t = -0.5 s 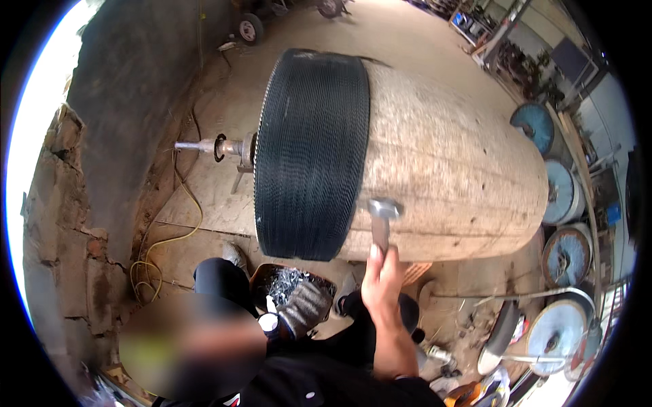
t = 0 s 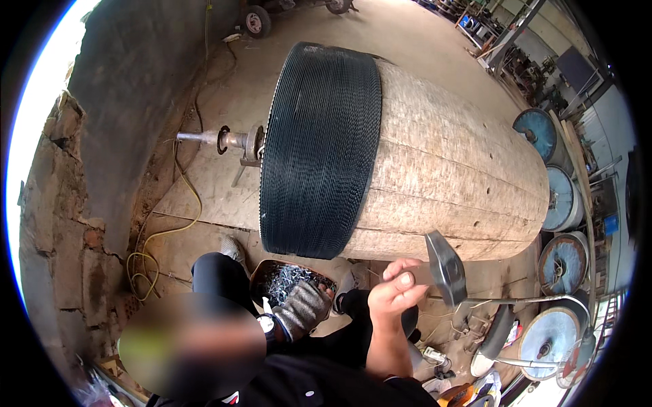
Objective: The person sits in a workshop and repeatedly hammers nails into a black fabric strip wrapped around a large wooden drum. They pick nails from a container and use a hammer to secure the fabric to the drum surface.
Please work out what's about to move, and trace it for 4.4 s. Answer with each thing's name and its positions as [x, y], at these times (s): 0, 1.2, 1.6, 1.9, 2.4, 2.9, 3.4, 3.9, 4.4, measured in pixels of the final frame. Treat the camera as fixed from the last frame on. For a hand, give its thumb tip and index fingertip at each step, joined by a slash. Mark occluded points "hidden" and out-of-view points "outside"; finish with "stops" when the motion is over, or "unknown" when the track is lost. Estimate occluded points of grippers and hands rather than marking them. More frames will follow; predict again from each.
steel hammer with wooden handle: [436, 271] [372, 240] [376, 237] [377, 232] [380, 230] [403, 259] [380, 227] [406, 260] [383, 236]
large wooden drum wrapped with black strip: [405, 161] [406, 176] [404, 171] [404, 171] [404, 171] [404, 171] [404, 171] [404, 171] [404, 178]
left hand: [320, 288]/[307, 285] [327, 184]/[351, 166] [348, 216]/[367, 185] [355, 212]/[364, 177] [325, 279]/[329, 262] [314, 288]/[298, 290] [330, 290]/[306, 293] [320, 201]/[340, 182] [312, 179]/[332, 164]
right hand: [399, 265]/[393, 261] [368, 258]/[376, 257] [367, 261]/[374, 259] [369, 258]/[376, 256] [375, 260]/[379, 259] [389, 276]/[382, 272] [373, 257]/[379, 258] [381, 270]/[386, 266] [372, 260]/[380, 258]

